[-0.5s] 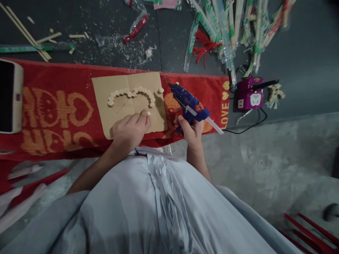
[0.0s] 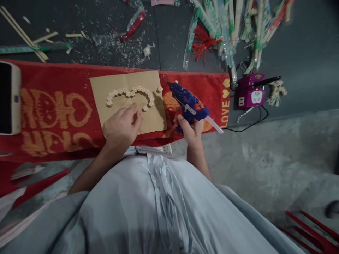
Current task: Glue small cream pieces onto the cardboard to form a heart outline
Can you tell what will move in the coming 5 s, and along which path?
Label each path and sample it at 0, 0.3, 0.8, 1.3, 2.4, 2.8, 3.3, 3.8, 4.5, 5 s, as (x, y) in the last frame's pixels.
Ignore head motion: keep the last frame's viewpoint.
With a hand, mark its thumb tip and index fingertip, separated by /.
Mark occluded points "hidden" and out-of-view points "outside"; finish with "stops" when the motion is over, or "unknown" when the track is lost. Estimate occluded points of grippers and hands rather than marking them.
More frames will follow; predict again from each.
blue hot glue gun: (188, 104) (188, 104) (188, 104) (188, 104) (189, 93) stops
small cream flower-shaped piece: (145, 109) (145, 109) (146, 109) (138, 107) (144, 116) (147, 121) (147, 126) (151, 130) (148, 130) (147, 131)
left hand: (139, 112)/(137, 107) (145, 114)/(143, 106) (146, 113)/(145, 109) (138, 101)/(141, 112) (145, 114)/(145, 124) (149, 117)/(145, 129) (151, 126)/(145, 135) (154, 133)/(149, 127) (148, 135)/(146, 128) (144, 131)/(148, 134)
right hand: (178, 115)/(173, 113) (178, 115)/(173, 113) (177, 115)/(173, 113) (175, 116)/(174, 118) (192, 107)/(197, 92) (150, 130)/(149, 115) (147, 134)/(144, 121) (149, 136)/(146, 126) (149, 137)/(142, 125) (147, 135)/(143, 125)

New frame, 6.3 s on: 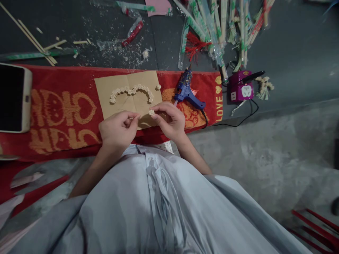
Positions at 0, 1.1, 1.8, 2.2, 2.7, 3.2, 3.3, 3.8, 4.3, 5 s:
small cream flower-shaped piece: (151, 112) (148, 107) stops
left hand: (138, 118)/(137, 118) (146, 111)/(145, 108) (147, 109)/(145, 107) stops
right hand: (151, 116)/(149, 111) (151, 109)/(147, 106) (159, 108)/(151, 105) (159, 108)/(150, 103) (159, 108)/(151, 103) (159, 109)/(150, 104) (159, 109)/(150, 103) (159, 110)/(150, 103) (163, 111)/(152, 104) (161, 109)/(150, 103)

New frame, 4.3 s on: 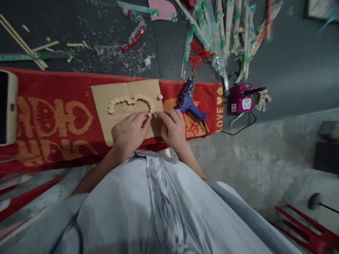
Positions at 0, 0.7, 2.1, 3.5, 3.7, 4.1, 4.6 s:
left hand: (149, 118)/(147, 116) (148, 118)/(147, 115) (148, 119)/(147, 116) (94, 119)/(99, 114) (95, 119)/(98, 114) (106, 122)/(109, 118) (146, 120)/(144, 114)

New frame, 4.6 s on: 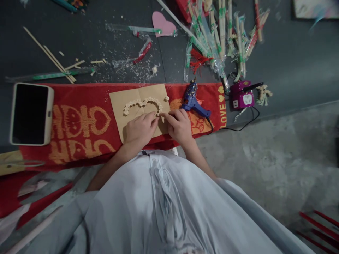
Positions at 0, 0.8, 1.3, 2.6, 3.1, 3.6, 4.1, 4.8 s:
blue hot glue gun: (191, 100) (191, 100) (191, 100) (201, 97) (250, 90) (281, 119) (238, 127) (203, 126)
small cream flower-shaped piece: (158, 114) (159, 114) (158, 114) (155, 120) (154, 124) (154, 123) (154, 125) (151, 124)
left hand: (156, 120)/(154, 115) (158, 117)/(156, 116) (158, 117)/(156, 116) (153, 124)/(152, 117) (153, 127)/(152, 122) (152, 127)/(151, 122) (153, 129)/(152, 124) (149, 128)/(149, 123)
right hand: (170, 119)/(159, 115) (170, 119)/(160, 113) (170, 119)/(160, 112) (200, 105)/(200, 100) (257, 99)/(230, 104) (272, 130)/(256, 121) (228, 138)/(219, 136) (202, 136)/(197, 140)

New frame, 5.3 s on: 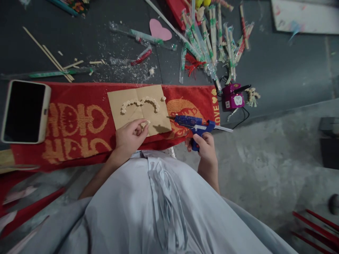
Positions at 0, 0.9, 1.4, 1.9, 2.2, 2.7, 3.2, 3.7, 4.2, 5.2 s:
blue hot glue gun: (193, 126) (183, 127) (184, 128) (185, 127) (186, 127) (186, 127) (186, 128) (187, 128) (187, 128) (202, 106)
left hand: (146, 126)/(146, 121) (149, 127)/(150, 122) (149, 127)/(150, 122) (149, 127)/(150, 121) (150, 126)/(151, 121) (150, 127)/(151, 121) (151, 126)/(151, 121) (150, 127)/(151, 121) (152, 127)/(151, 121) (153, 122)/(151, 118)
right hand: (191, 134)/(189, 143) (182, 137)/(180, 147) (183, 137)/(182, 146) (185, 137)/(183, 146) (186, 137)/(184, 146) (185, 138)/(182, 148) (186, 138)/(182, 148) (186, 138)/(183, 148) (186, 138)/(183, 148) (205, 116)/(205, 105)

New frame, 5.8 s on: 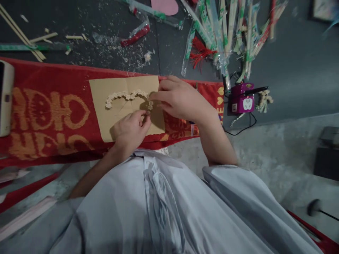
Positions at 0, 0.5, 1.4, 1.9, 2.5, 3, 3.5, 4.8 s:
right hand: (158, 101)/(151, 100) (151, 104)/(149, 107) (149, 102)/(150, 110) (148, 103)/(151, 112) (147, 104)/(148, 111) (151, 104)/(149, 108) (150, 101)/(150, 109) (147, 106)/(149, 109)

